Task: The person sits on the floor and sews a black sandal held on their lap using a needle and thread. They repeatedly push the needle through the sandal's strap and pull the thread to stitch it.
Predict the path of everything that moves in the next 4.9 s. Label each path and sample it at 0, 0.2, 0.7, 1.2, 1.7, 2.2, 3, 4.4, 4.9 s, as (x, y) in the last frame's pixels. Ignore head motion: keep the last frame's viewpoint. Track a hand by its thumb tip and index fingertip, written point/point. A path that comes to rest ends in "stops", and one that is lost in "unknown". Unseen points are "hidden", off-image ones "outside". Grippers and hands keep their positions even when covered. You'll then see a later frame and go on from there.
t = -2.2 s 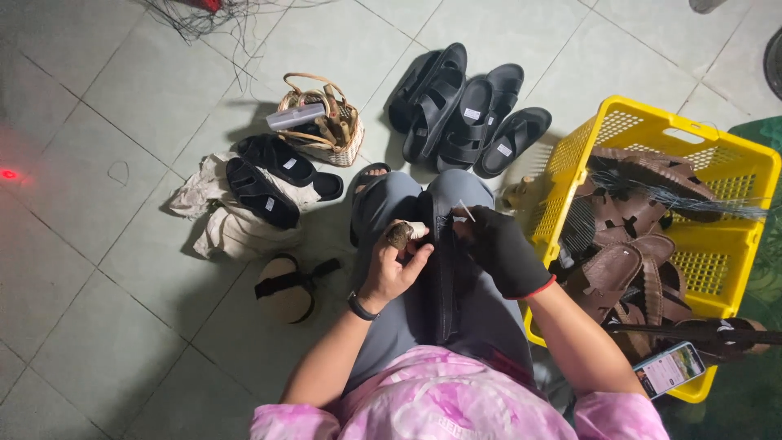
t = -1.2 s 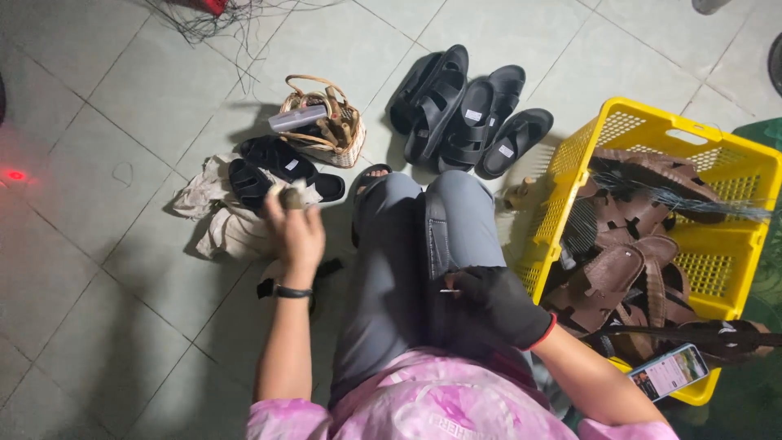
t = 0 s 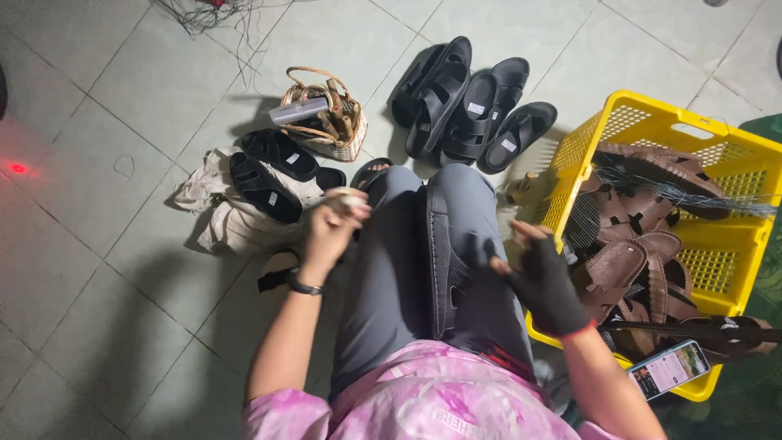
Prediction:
black sandal: (442, 259) (442, 259) (442, 259) (442, 259) (442, 259) (442, 259) (442, 259) (437, 224) (434, 217)
red thread snips: (501, 357) (501, 357) (514, 299) (457, 215) (458, 217) (413, 233) (448, 227) (474, 253) (485, 298)
leftover thread end: (422, 214) (439, 217) (439, 215) (439, 213) (428, 214) (343, 257) hidden hidden hidden
left hand: (374, 209)/(361, 221) (374, 208)/(342, 177) (447, 205)/(447, 199) (444, 206)/(436, 205) (425, 199)/(414, 191) (304, 266)/(311, 282) (317, 273)/(304, 255) (461, 308)/(424, 224) (453, 307)/(421, 230)
right hand: (492, 264)/(512, 224) (505, 354)/(513, 331) (518, 315)/(509, 282) (443, 229)/(448, 205) (451, 226)/(455, 208) (432, 227)/(426, 212) (435, 242)/(461, 227) (451, 265)/(458, 243) (514, 347)/(511, 296)

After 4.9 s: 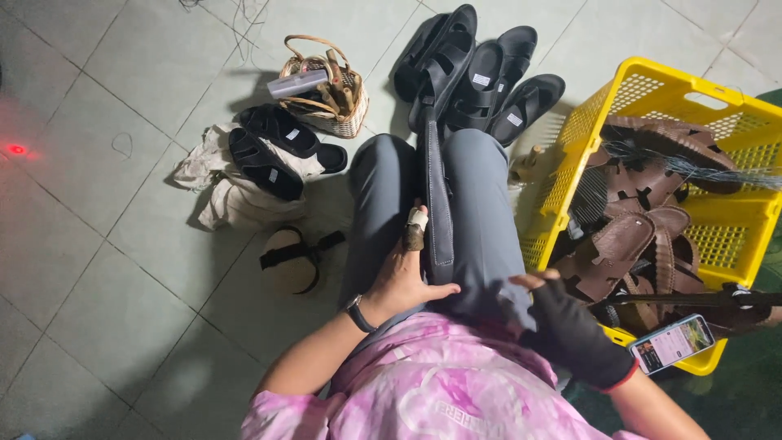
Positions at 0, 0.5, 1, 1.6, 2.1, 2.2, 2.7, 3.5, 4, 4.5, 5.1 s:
black sandal: (437, 198) (448, 192) (455, 194) (457, 194) (453, 197) (449, 197) stops
wooden-handled sewing awl: hidden (475, 275) (482, 268) (483, 270) (478, 273) (489, 276) (489, 286) stops
red thread snips: (488, 279) (499, 326) stops
long sewing thread: hidden hidden hidden hidden hidden hidden hidden (520, 183) (405, 233) (437, 207) (437, 199)
left hand: (456, 289)/(424, 210) (456, 296)/(436, 209) (466, 296)/(448, 217) (470, 293)/(451, 218) (466, 294)/(451, 219) (455, 299)/(444, 220) (394, 231)/(387, 216) (429, 237)/(424, 220) (180, 232)/(176, 227) (419, 259)/(406, 209) (162, 264)/(170, 237)
right hand: (518, 330)/(516, 279) (483, 293)/(467, 264) (499, 289)/(490, 271) (500, 292)/(475, 263) (473, 289)/(472, 258) (496, 257)/(487, 247) (586, 183)/(596, 179) (502, 191)/(484, 184) (559, 251)/(535, 238) (436, 258)/(444, 251) (490, 226)/(498, 213)

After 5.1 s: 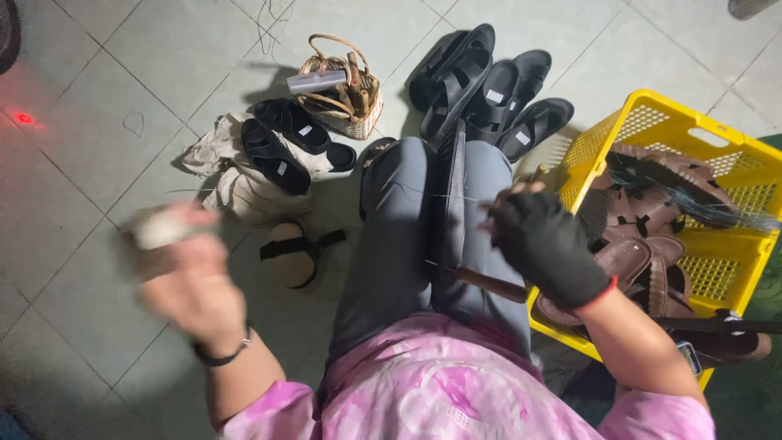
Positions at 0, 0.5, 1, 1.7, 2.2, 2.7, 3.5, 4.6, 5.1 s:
black sandal: (453, 202) (453, 202) (447, 194) (454, 194) (454, 194) (454, 194) (451, 186) stops
wooden-handled sewing awl: (489, 284) (458, 264) hidden hidden hidden (478, 255) (471, 255) (472, 257) (467, 253)
long sewing thread: (446, 197) (445, 190) (457, 191) (483, 195) (481, 238) (484, 235) (481, 235) (433, 262) (441, 255)
left hand: (175, 239)/(183, 214) (430, 267)/(423, 256) (420, 259)/(414, 232) (431, 196)/(430, 193) (197, 195)/(199, 179) (352, 207)/(352, 204) (445, 273)/(431, 230) (444, 275)/(423, 266) (437, 266)/(432, 240)
right hand: (493, 228)/(502, 216) (460, 282)/(452, 253) (678, 212)/(686, 160) (540, 243)/(531, 231) (656, 157)/(663, 151) (500, 264)/(483, 234) (479, 270)/(471, 255) (477, 272)/(473, 253) (477, 267)/(468, 246)

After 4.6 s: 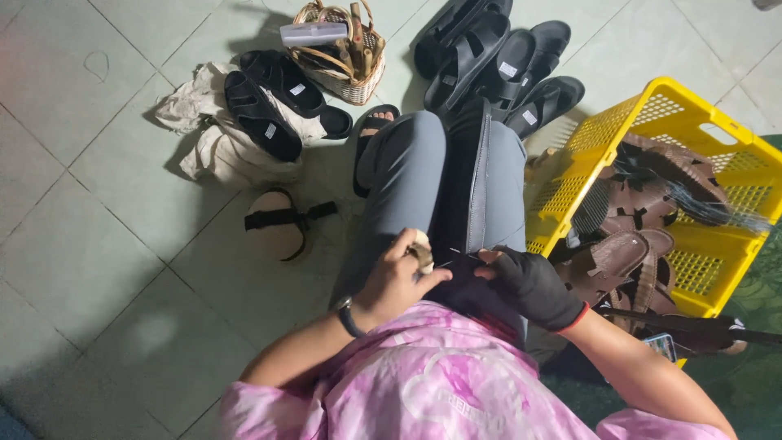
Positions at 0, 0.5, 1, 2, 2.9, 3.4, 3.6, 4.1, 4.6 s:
wooden-handled sewing awl: (479, 258) (478, 256) (482, 287) hidden (497, 257) (496, 246) (491, 248) (479, 255) (485, 259)
long sewing thread: (442, 263) (447, 254) hidden hidden (447, 249) (446, 248) (481, 246) hidden hidden
left hand: (454, 277)/(432, 266) (441, 264)/(439, 237) (470, 268)/(456, 270) (461, 273)/(432, 243) (448, 266)/(427, 251) (435, 261)/(403, 245) (351, 196)/(326, 200) (458, 276)/(447, 224) (459, 271)/(451, 229)
right hand: (484, 274)/(481, 255) (487, 272)/(480, 249) (507, 305)/(479, 274) (619, 191)/(610, 186) (482, 276)/(478, 269) (479, 269)/(482, 249) (545, 249)/(545, 212) (492, 273)/(474, 246) (502, 279)/(484, 254)

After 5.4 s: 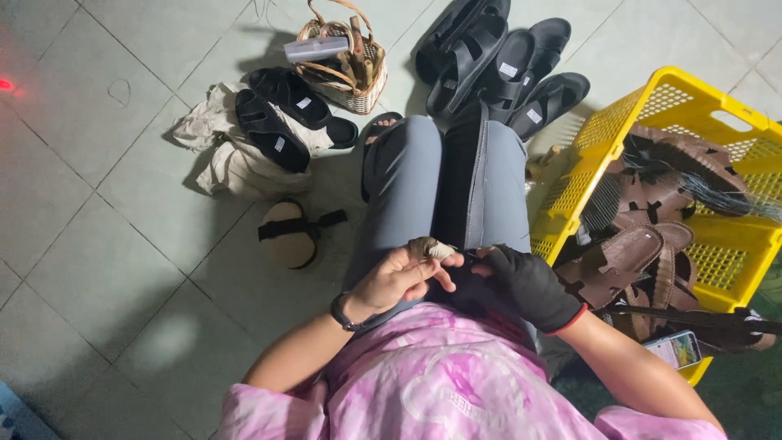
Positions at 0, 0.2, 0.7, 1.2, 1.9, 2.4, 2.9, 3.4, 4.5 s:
wooden-handled sewing awl: (477, 258) (471, 257) (477, 262) (477, 261) (467, 261) (473, 261) (508, 259) (478, 271) (498, 252)
long sewing thread: (462, 255) (448, 249) (447, 257) (445, 267) (449, 259) (452, 254) hidden hidden (477, 162)
left hand: (440, 257)/(453, 255) (440, 251)/(441, 238) (463, 275)/(445, 239) (443, 278)/(435, 266) (453, 272)/(439, 241) (435, 261)/(443, 255) (469, 268)/(458, 248) (455, 279)/(443, 283) (447, 268)/(433, 248)
right hand: (480, 276)/(479, 251) (476, 276)/(471, 247) (484, 277)/(468, 251) (478, 276)/(465, 252) (467, 281)/(460, 246) (477, 274)/(469, 250) (517, 288)/(500, 261) (502, 275)/(499, 267) (470, 267)/(471, 264)

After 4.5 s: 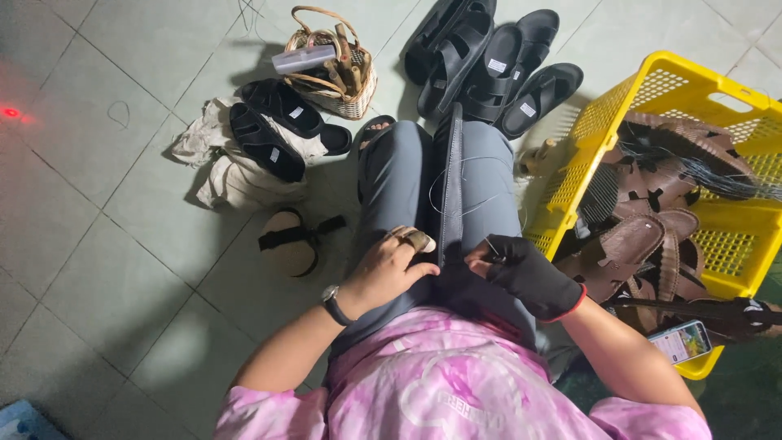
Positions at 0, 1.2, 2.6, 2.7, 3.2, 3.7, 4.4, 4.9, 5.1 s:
wooden-handled sewing awl: (494, 251) (472, 255) (473, 261) (493, 258) (475, 266) (483, 259) (495, 248) (481, 244) (486, 234)
long sewing thread: (467, 161) (468, 163) (466, 160) (467, 162) (471, 212) (474, 255) (454, 254) (425, 250) (411, 245)
left hand: (442, 270)/(428, 250) (447, 273)/(436, 226) (448, 260)/(441, 246) (457, 263)/(445, 249) (452, 273)/(438, 275) (439, 265)/(411, 254) (434, 264)/(418, 255) (435, 266)/(389, 259) (374, 231)/(363, 240)
right hand: (467, 268)/(467, 264) (482, 268)/(459, 244) (486, 284)/(469, 250) (499, 289)/(483, 256) (502, 283)/(487, 262) (549, 235)/(540, 206) (469, 264)/(466, 258) (452, 258)/(455, 251) (479, 266)/(476, 237)

